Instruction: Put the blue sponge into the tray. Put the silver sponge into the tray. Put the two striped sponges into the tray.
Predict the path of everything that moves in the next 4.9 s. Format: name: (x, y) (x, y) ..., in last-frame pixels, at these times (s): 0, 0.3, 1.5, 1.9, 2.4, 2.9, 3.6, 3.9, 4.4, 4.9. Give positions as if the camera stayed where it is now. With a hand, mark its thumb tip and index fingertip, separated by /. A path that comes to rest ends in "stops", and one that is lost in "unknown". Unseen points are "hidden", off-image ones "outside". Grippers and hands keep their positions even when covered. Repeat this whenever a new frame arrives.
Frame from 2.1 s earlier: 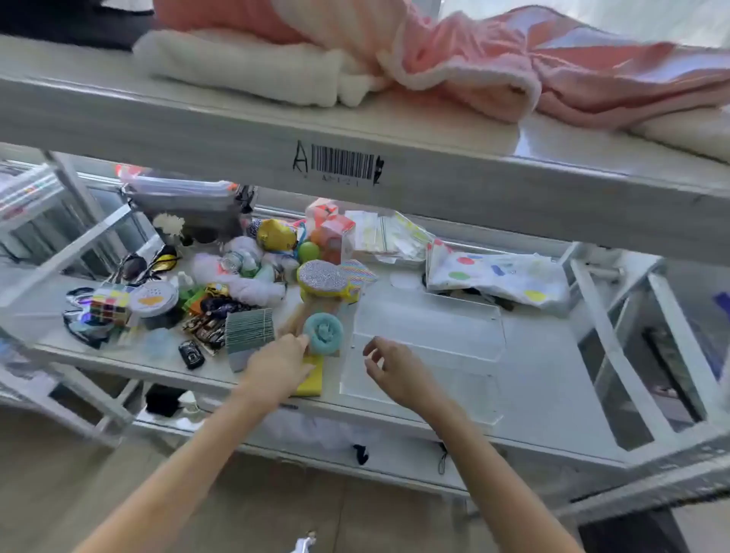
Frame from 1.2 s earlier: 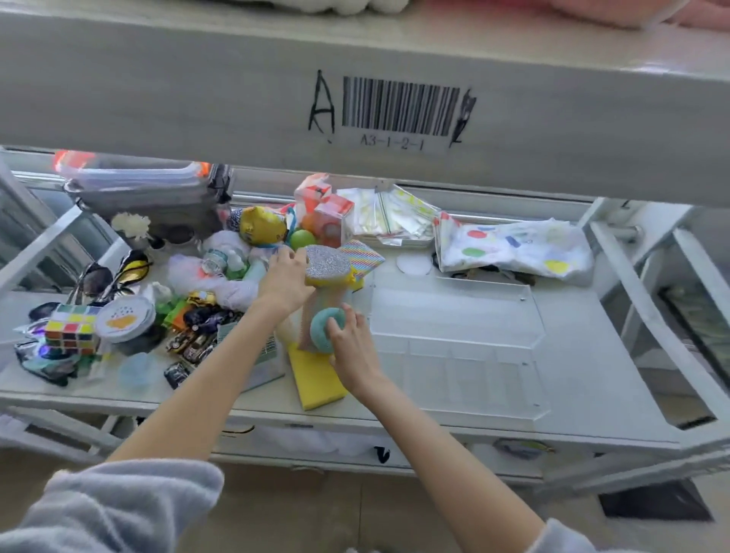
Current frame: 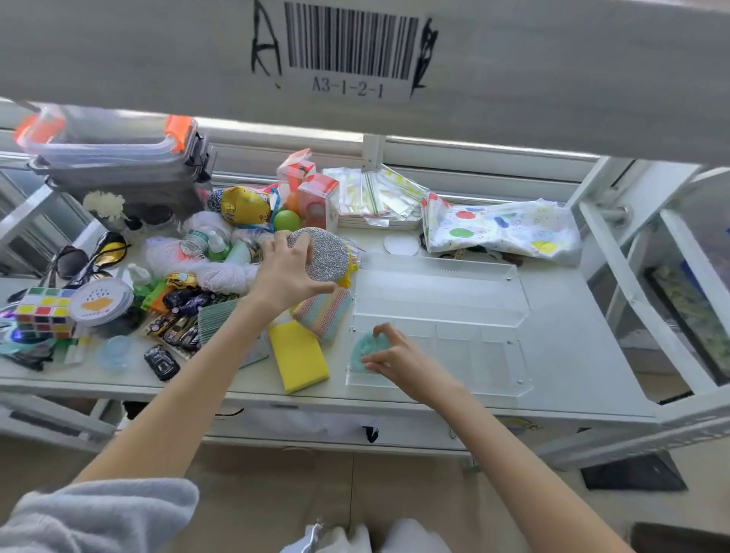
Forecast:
silver sponge with yellow rim: (322, 255) (373, 287) (501, 354) (504, 353) (509, 348) stops
rainbow striped sponge: (324, 311) (324, 311) (324, 311) (335, 304) (327, 296) (370, 284) (465, 285) (460, 291) (467, 289) (467, 293)
rainbow striped sponge: (352, 250) (352, 250) (352, 250) (352, 250) (352, 250) (352, 250) (345, 246) (346, 237) (412, 268) (407, 286)
left hand: (338, 286)/(307, 259) (382, 323)/(354, 293) (307, 311)/(287, 298) (317, 315)/(297, 303) (310, 311)/(302, 301) (335, 282)/(341, 267) (353, 263)/(327, 224) (352, 258)/(328, 224) (403, 286)/(397, 240) (389, 295)/(395, 274)
right hand: (367, 363)/(364, 358) (409, 337)/(391, 327) (508, 357)/(507, 335) (497, 338)/(511, 316) (421, 334)/(427, 309) (389, 285)/(395, 265) (478, 287)/(513, 259) (473, 296)/(500, 268) (490, 284)/(494, 277) (466, 273)/(469, 271)

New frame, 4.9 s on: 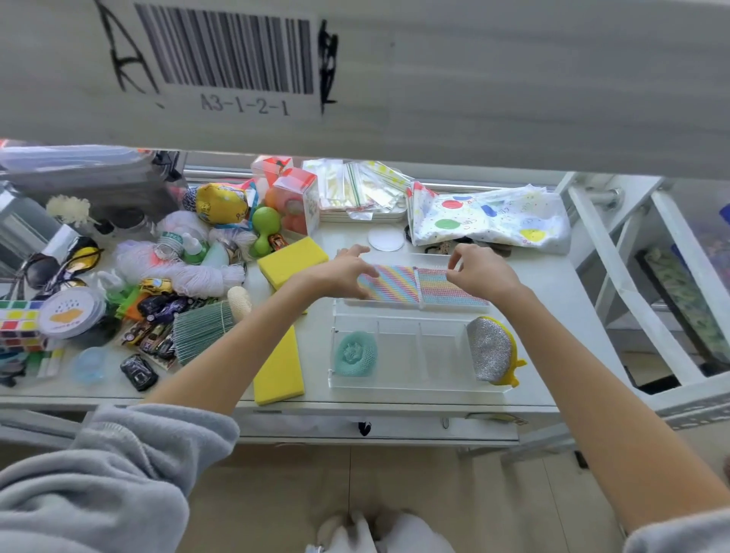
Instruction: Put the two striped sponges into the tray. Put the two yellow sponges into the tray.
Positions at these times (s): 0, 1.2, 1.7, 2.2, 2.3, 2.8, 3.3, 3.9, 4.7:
rainbow striped sponge: (388, 285) (371, 289) stops
rectangular yellow sponge: (292, 262) (457, 275) (451, 284) (460, 281) stops
rectangular yellow sponge: (279, 369) (279, 369) (279, 369) (276, 351) (274, 352) (271, 345) (311, 286) (350, 283) (397, 279)
wavy yellow and green sponge: (283, 296) (283, 296) (283, 296) (283, 296) (262, 294) (245, 273) (408, 329) (410, 360) (411, 349)
left hand: (370, 295)/(377, 271) (440, 299)/(427, 250) (329, 324)/(310, 300) (301, 372)/(273, 334) (301, 371)/(274, 334) (291, 362)/(267, 333) (329, 306)/(304, 275) (361, 304)/(344, 269) (382, 292)/(403, 276)
right hand: (449, 270)/(452, 267) (495, 269)/(498, 267) (452, 272)/(451, 270) (291, 281)/(295, 275) (275, 295)/(285, 280) (247, 289)/(271, 256) (417, 315)/(417, 309) (374, 330)/(389, 326) (424, 281)/(430, 285)

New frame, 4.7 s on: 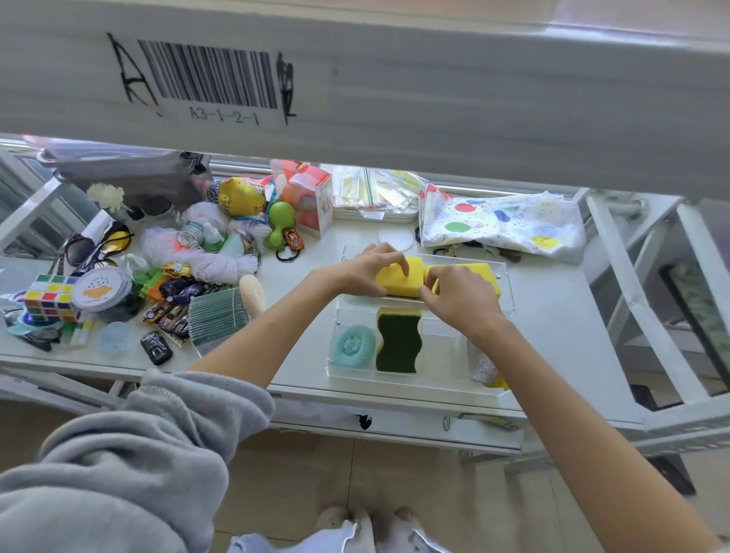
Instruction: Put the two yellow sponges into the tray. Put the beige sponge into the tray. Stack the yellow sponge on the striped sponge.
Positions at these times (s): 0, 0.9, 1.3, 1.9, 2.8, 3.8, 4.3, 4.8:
rainbow striped sponge: hidden hidden hidden hidden hidden (442, 291) (442, 291) (458, 288)
rectangular yellow sponge: (476, 276) (476, 276) (476, 276) (476, 276) (457, 284) (383, 265) (393, 259) (505, 265)
rectangular yellow sponge: (399, 277) (384, 274) (384, 274) (384, 274) (386, 275) (381, 290) (393, 284) (501, 292)
round beige sponge: (252, 295) (269, 279) (435, 331) (453, 354) (444, 358) stops
left hand: (383, 289)/(405, 275) (264, 276)/(268, 259) (424, 331)/(435, 304) (439, 339)/(443, 330) (372, 271)/(347, 253) (344, 268)/(344, 271) (343, 262)/(361, 264) (448, 303)/(428, 274)
right hand: (423, 281)/(429, 284) (408, 279)/(411, 284) (468, 295)/(470, 300) (491, 307)/(490, 311) (466, 294)/(461, 269) (387, 290)/(392, 248) (387, 285)/(396, 245) (499, 292)/(508, 250)

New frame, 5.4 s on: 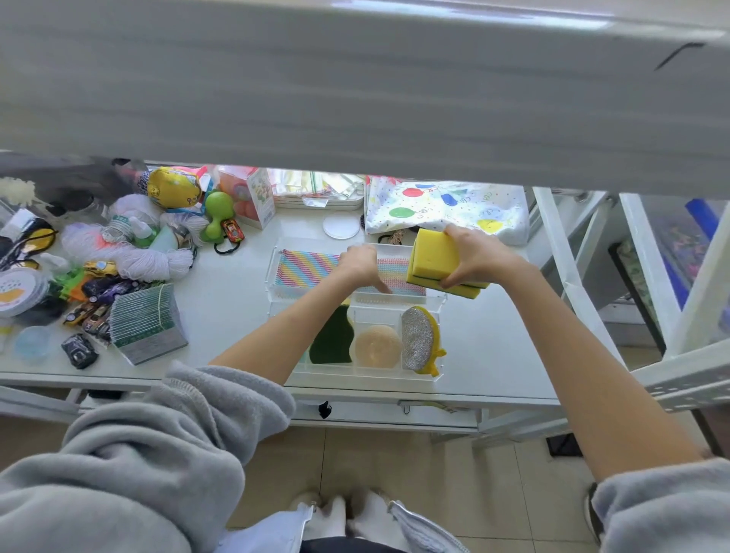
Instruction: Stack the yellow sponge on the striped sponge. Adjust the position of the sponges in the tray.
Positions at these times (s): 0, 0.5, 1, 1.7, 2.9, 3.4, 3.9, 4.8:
rainbow striped sponge: (394, 275) (395, 267) (316, 264) (321, 268) (325, 268) (326, 270) (314, 271) (314, 271)
rectangular yellow sponge: (443, 258) (454, 250) (396, 252) (385, 266) (388, 265) (387, 264) (395, 266) (395, 266)
rectangular yellow sponge: (440, 285) (449, 278) (395, 278) (384, 287) (387, 288) (386, 287) (393, 291) (393, 291)
left hand: (393, 287)/(366, 260) (395, 260)/(382, 238) (311, 258)/(297, 240) (316, 262)/(300, 243) (313, 263)/(317, 253) (309, 263)/(324, 256) (332, 321)/(338, 295) (321, 316)/(339, 293)
right hand: (438, 285)/(442, 240) (446, 281)/(456, 233) (393, 281)/(398, 236) (383, 292)/(386, 241) (388, 291)/(385, 242) (390, 281)/(396, 261) (425, 335)/(429, 311) (428, 324)/(436, 313)

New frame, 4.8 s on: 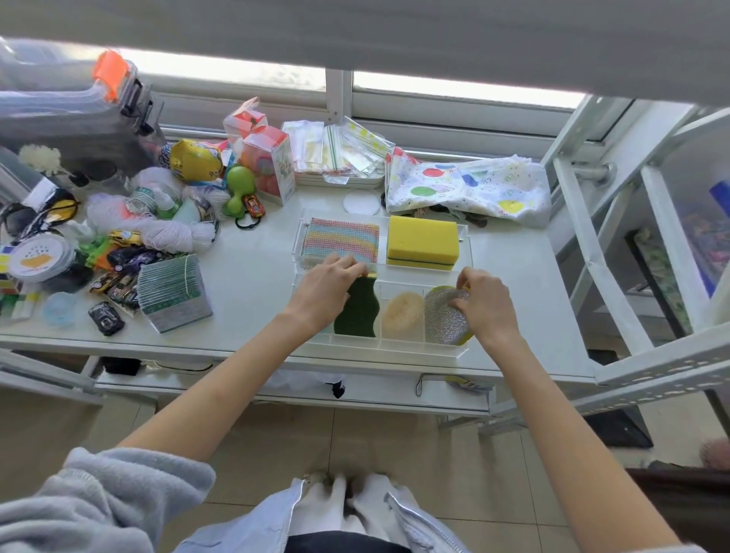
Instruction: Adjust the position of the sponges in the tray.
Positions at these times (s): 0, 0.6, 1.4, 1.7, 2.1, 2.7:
round beige sponge: (403, 316) (396, 317) (385, 330) stops
left hand: (349, 286)/(366, 265) (348, 297)/(351, 273) (313, 314)/(315, 298) (313, 319)/(315, 299) (320, 319)/(316, 296) (326, 302)/(322, 285)
right hand: (454, 298)/(461, 287) (399, 324)/(400, 302) (386, 301)/(382, 285) (359, 292)/(356, 269) (363, 289)/(358, 268) (371, 283)/(374, 272)

